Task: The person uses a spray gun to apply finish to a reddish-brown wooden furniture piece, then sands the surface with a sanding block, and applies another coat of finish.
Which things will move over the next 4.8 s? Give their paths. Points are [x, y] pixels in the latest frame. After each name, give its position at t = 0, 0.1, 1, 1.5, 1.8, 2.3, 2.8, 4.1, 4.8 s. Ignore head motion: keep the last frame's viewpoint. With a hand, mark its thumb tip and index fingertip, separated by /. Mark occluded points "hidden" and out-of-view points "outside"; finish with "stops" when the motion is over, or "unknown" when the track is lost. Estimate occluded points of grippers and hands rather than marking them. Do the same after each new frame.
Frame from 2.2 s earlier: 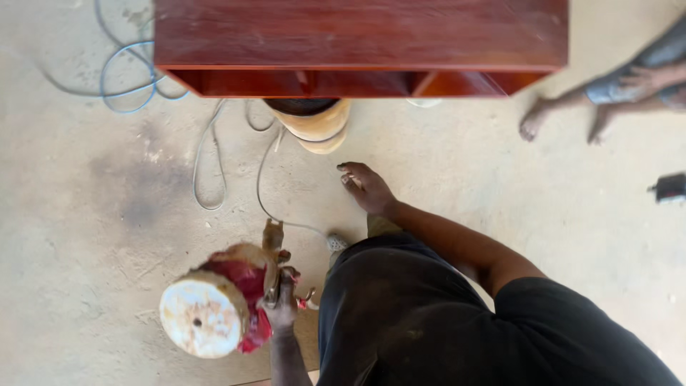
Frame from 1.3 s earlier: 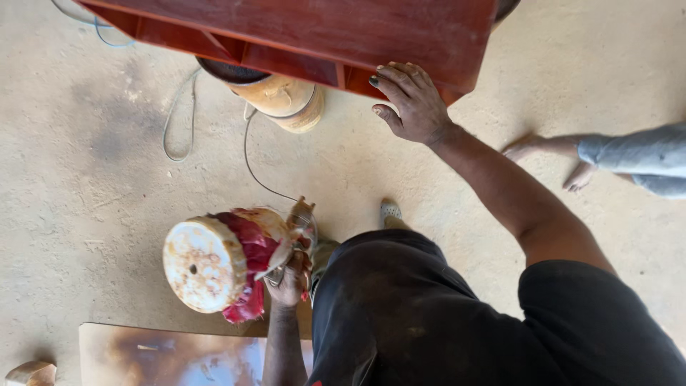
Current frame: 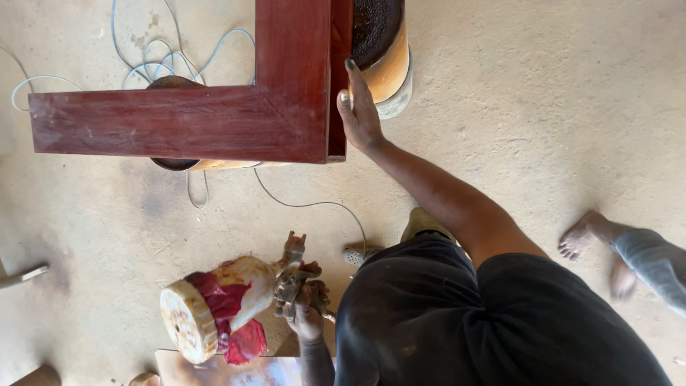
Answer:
spray gun with white cup and red cloth: [241, 300] [242, 307] [241, 331] [251, 329] [230, 298] [225, 268] [220, 243] [286, 278] [276, 266]
grey air hose: [305, 205] [311, 199] [269, 246] [207, 269] [179, 262] [187, 279] [195, 297] hidden hidden
left hand: [306, 287]/[302, 266] [307, 291]/[302, 270] [283, 319]/[289, 306] [281, 341]/[287, 326] [263, 320]/[268, 311] [260, 311]/[264, 301] [245, 271]/[249, 266] [335, 289]/[343, 292] [308, 286]/[310, 275]
right hand: [345, 96]/[353, 62] [345, 86]/[354, 54] [348, 200]/[342, 176] [393, 232]/[401, 228] [422, 236]/[432, 236] [424, 225]/[433, 227] [439, 236]/[444, 238] [485, 199]/[494, 193] [502, 210]/[514, 207]

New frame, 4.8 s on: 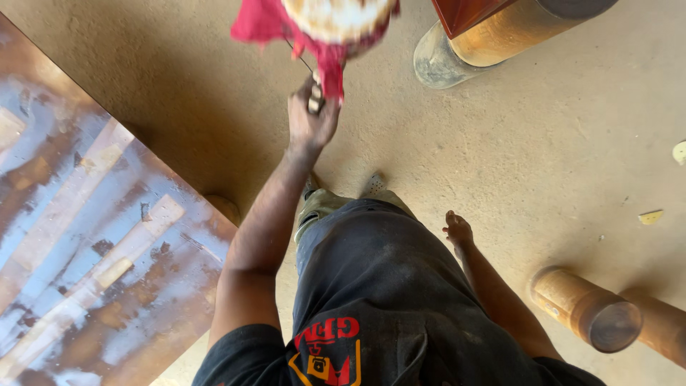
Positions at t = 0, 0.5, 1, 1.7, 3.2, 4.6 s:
spray gun with white cup and red cloth: [327, 30] [312, 59] [324, 63] [343, 97] outside outside
grey air hose: hidden [235, 127] [256, 119] [235, 121] [257, 37] [271, 37]
left hand: [332, 83]/[331, 80] [303, 114]/[306, 106] [329, 90]/[339, 88] [328, 160]/[329, 151] outside outside
right hand: [448, 209]/[448, 215] [455, 220]/[450, 224] [463, 229]/[464, 232] [438, 219]/[439, 217] [411, 164]/[411, 172] [405, 154]/[406, 161]

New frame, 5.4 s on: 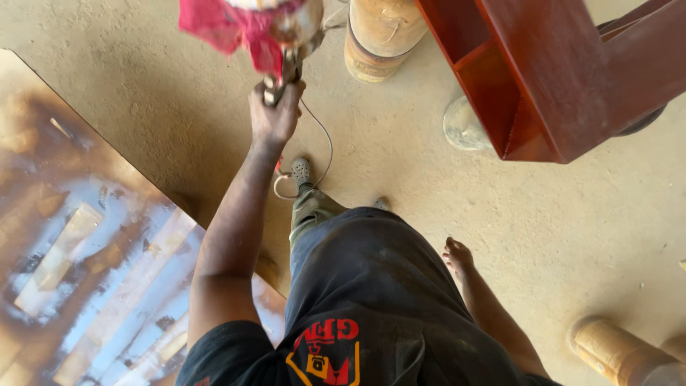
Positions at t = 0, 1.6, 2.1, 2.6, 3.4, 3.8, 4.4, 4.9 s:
spray gun with white cup and red cloth: [273, 30] hidden outside outside outside [252, 40] [360, 172] [344, 164]
grey air hose: [330, 150] [273, 121] [238, 50] [288, 120] [262, 103] [269, 127] [311, 102] [329, 82]
left hand: [297, 83]/[298, 91] outside outside [261, 23]/[262, 21] [223, 16]/[232, 27] [263, 96]/[271, 92] [343, 221]/[349, 216] [335, 217]/[342, 206]
right hand: [445, 230]/[444, 235] [426, 213]/[429, 220] [428, 209]/[431, 216] [424, 210]/[425, 222] [412, 203]/[414, 210] [412, 230]/[414, 234] [414, 268]/[412, 269] [421, 284]/[418, 287]

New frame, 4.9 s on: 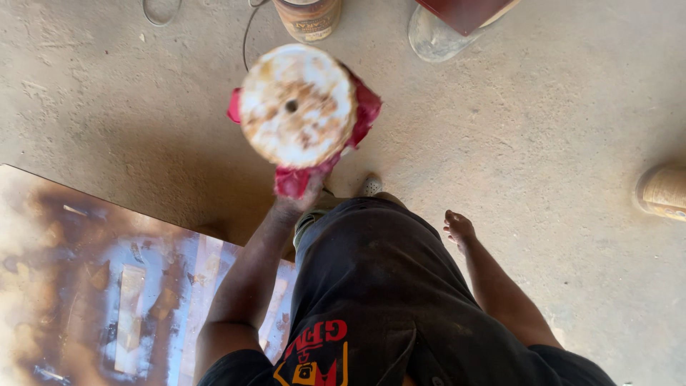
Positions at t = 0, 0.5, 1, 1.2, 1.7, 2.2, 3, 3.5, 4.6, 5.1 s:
spray gun with white cup and red cloth: [302, 118] [344, 90] [380, 77] [406, 109] [429, 94] [456, 64] outside outside outside outside
grey air hose: [245, 43] [244, 80] [286, 42] [274, 75] [286, 80] [296, 105] [297, 122] [240, 126] [185, 55] [76, 33]
left hand: [319, 172]/[321, 159] [324, 140]/[321, 130] [337, 129]/[325, 110] [357, 142]/[342, 125] [378, 129]/[360, 107] [392, 109]/[377, 88] [265, 51]/[268, 57] [239, 51]/[239, 55] outside outside
right hand: [444, 206]/[444, 210] [421, 193]/[422, 195] [424, 201]/[424, 204] [427, 206]/[427, 210] [433, 201]/[432, 205] [440, 207]/[438, 211] [419, 186]/[420, 192] [391, 173]/[394, 179] [359, 116]/[368, 127] [304, 125]/[315, 138]

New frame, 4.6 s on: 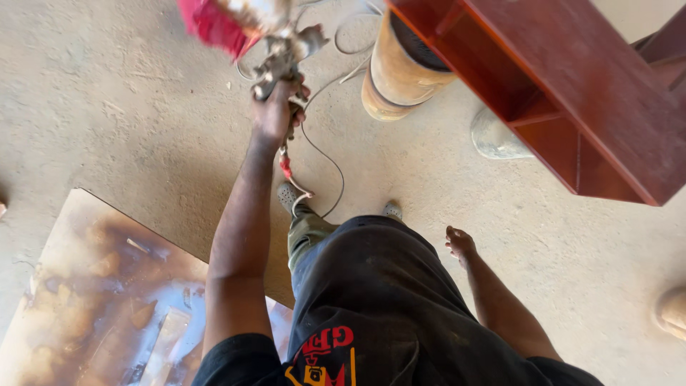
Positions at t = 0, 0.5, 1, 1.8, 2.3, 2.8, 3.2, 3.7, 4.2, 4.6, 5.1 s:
spray gun with white cup and red cloth: [268, 34] [282, 9] outside outside outside outside outside [386, 63] [496, 163] [444, 129] outside
grey air hose: [338, 172] [245, 135] [219, 16] [214, 13] [245, 10] [228, 23] [263, 59] [289, 83] [336, 115] [328, 110] [251, 78]
left hand: [294, 86]/[303, 82] [272, 51]/[281, 57] [260, 30]/[274, 34] [284, 39]/[288, 45] [256, 45]/[260, 37] [185, 20]/[197, 20] [200, 38]/[212, 34] [353, 111]/[363, 106] [451, 181]/[454, 178] [392, 160]/[394, 154] [220, 61]/[222, 54]
right hand: [443, 219]/[444, 226] [396, 222]/[398, 230] [388, 193]/[392, 200] [300, 204]/[310, 214] [309, 202]/[312, 211] [314, 183]/[318, 191] [310, 211]/[312, 217] [319, 250]/[315, 252] [331, 292]/[324, 291] [340, 275]/[333, 276] [339, 209]/[342, 214]

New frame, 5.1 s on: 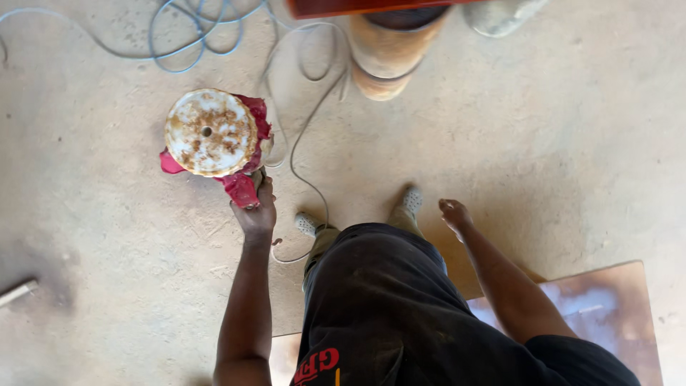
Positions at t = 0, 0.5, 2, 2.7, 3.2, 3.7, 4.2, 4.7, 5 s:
spray gun with white cup and red cloth: [222, 145] outside outside outside outside outside outside outside outside
grey air hose: [295, 169] [236, 167] [236, 171] [225, 129] [179, 75] [204, 10] outside outside outside
left hand: [267, 179]/[264, 174] [19, 122]/[26, 83] [117, 52]/[125, 57] outside outside outside outside outside outside
right hand: [433, 195]/[437, 196] [211, 231]/[207, 213] [229, 182]/[219, 182] [215, 121]/[208, 122] [175, 58]/[175, 63] outside/[203, 3] outside outside outside

